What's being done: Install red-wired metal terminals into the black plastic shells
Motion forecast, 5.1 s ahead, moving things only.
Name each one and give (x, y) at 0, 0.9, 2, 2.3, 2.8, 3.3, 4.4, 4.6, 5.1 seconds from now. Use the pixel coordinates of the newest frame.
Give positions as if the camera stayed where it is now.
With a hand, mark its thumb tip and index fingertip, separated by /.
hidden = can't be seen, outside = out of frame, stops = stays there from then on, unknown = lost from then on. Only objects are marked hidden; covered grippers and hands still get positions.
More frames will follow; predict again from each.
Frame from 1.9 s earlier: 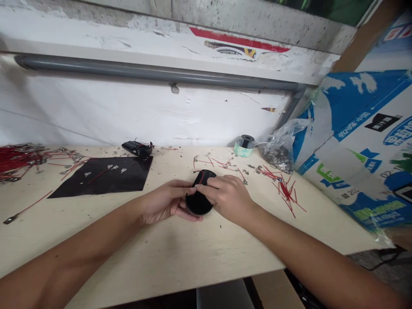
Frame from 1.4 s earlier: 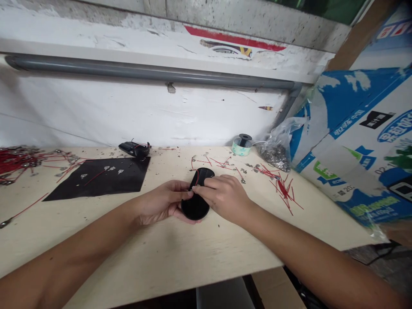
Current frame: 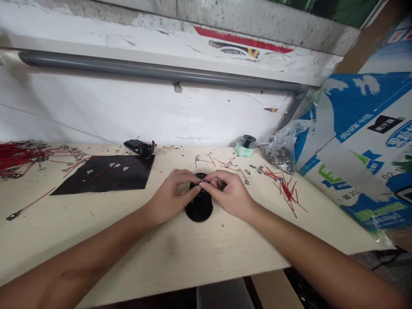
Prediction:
black plastic shell: (200, 198) (198, 204) (198, 209) (193, 212) (194, 215) (195, 203) (205, 187) (205, 188) (204, 193)
small green circuit board: hidden (214, 175) (208, 181) (208, 183) (209, 185) (223, 179) hidden hidden hidden
red wire with metal terminal: (199, 183) (201, 184) (200, 187) (199, 188) (198, 185) (197, 182) (198, 185) (197, 188) (197, 195)
left hand: (202, 185)/(205, 185) (204, 187)/(201, 194) (204, 188)/(201, 195) (203, 190)/(201, 195) (205, 193)/(203, 199) (200, 182)/(198, 187) (189, 183)/(198, 179) (187, 182)/(194, 182) (184, 176)/(197, 177)
right hand: (202, 184)/(204, 184) (208, 176)/(208, 176) (204, 182)/(205, 187) (203, 183)/(211, 192) (203, 186)/(212, 194) (212, 178)/(212, 183) (208, 175)/(214, 178) (207, 175)/(213, 179) (204, 178)/(210, 182)

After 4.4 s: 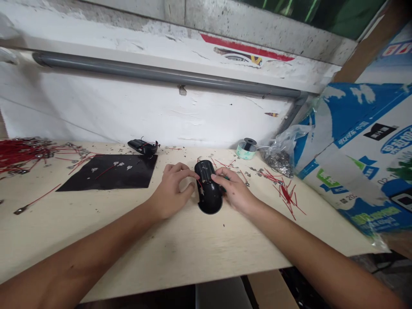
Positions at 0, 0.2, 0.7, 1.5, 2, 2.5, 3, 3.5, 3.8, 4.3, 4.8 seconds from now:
red wire with metal terminal: (200, 185) (199, 189) (199, 194) (199, 189) (200, 186) (204, 190) (202, 192) (205, 193) stops
left hand: (192, 183)/(200, 180) (190, 182)/(197, 182) (187, 176)/(199, 177) (194, 180)/(199, 179) (199, 183)/(203, 184) (200, 182)/(204, 184) (200, 182)/(204, 185) (200, 184)/(205, 186) stops

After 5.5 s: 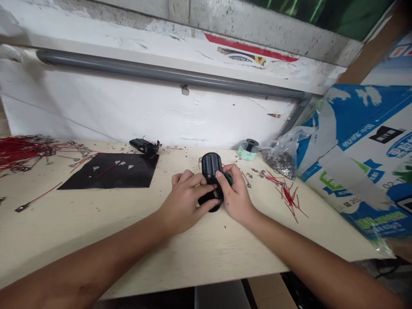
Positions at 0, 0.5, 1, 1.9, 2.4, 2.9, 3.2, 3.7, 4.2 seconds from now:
red wire with metal terminal: (212, 191) (211, 185) (205, 182) (203, 182) (203, 183) (200, 185) (200, 184) (198, 180) (199, 179)
left hand: (217, 199)/(219, 189) (210, 191)/(214, 186) (204, 185)/(207, 179) (206, 186)/(209, 183) (203, 187)/(206, 184) (203, 186)/(204, 182) (204, 186)/(205, 184) (205, 186)/(208, 186) (205, 186)/(208, 187)

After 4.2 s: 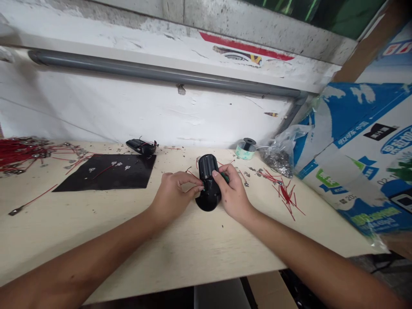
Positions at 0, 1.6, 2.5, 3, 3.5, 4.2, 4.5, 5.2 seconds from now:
small green circuit board: (225, 178) hidden (221, 179) (219, 175) (210, 186) (210, 189) stops
red wire with metal terminal: (195, 179) (201, 170) (191, 172) stops
left hand: (202, 186)/(204, 187) (199, 180)/(199, 180) (198, 177)/(202, 178) (199, 178)/(203, 178) (203, 180)/(204, 179) (204, 179)/(204, 184) (205, 179)/(204, 184) (203, 181)/(207, 181)

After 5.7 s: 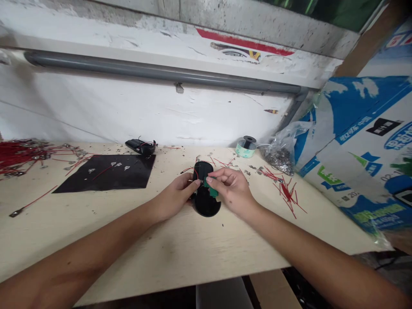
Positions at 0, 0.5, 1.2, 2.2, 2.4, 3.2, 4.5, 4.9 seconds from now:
black plastic shell: (205, 189) (205, 190) (205, 191) (205, 191) (205, 192) (195, 187) (196, 184) (196, 180)
small green circuit board: (211, 188) (211, 190) (210, 191) (209, 191) (209, 192) (217, 177) (216, 179) (212, 186)
red wire with metal terminal: (194, 171) (194, 171) (193, 172) (194, 172) (194, 172) (185, 169) (184, 167) (181, 166)
left hand: (204, 180)/(204, 184) (205, 180)/(204, 186) (204, 181)/(207, 181) (205, 182)/(203, 186) (205, 183)/(202, 187) (197, 177)/(200, 174) (199, 178)/(199, 169) (193, 172)/(194, 166)
right hand: (206, 178)/(209, 178) (203, 180)/(208, 180) (203, 182)/(209, 181) (202, 181)/(208, 182) (202, 182)/(208, 183) (216, 168)/(219, 171) (216, 169)/(214, 168) (213, 179)/(199, 182)

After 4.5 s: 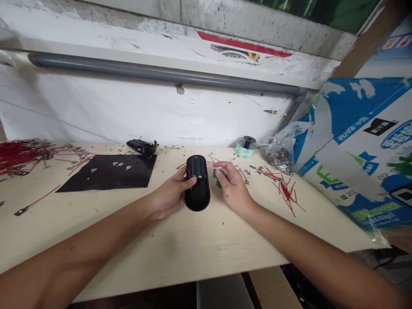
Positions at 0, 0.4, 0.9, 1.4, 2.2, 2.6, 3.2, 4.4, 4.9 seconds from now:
small green circuit board: (217, 179) (212, 185) (211, 181) (222, 175) hidden hidden (228, 196) (209, 179) (211, 178)
red wire with metal terminal: hidden hidden hidden (240, 170) (234, 171) (231, 165) (209, 184) (201, 184) (204, 181)
left hand: (200, 177)/(200, 169) (194, 172)/(195, 166) (195, 172)/(197, 166) (196, 183)/(200, 171) (188, 180)/(187, 183) (189, 173)/(185, 177) (198, 180)/(207, 180) (200, 185)/(202, 166) (201, 181)/(202, 186)
right hand: (217, 169)/(215, 168) (213, 179)/(200, 181) (211, 177)/(204, 171) (220, 170)/(217, 173) (244, 169)/(246, 171) (232, 156)/(233, 162) (214, 188)/(211, 183) (204, 182)/(204, 183) (208, 176)/(209, 181)

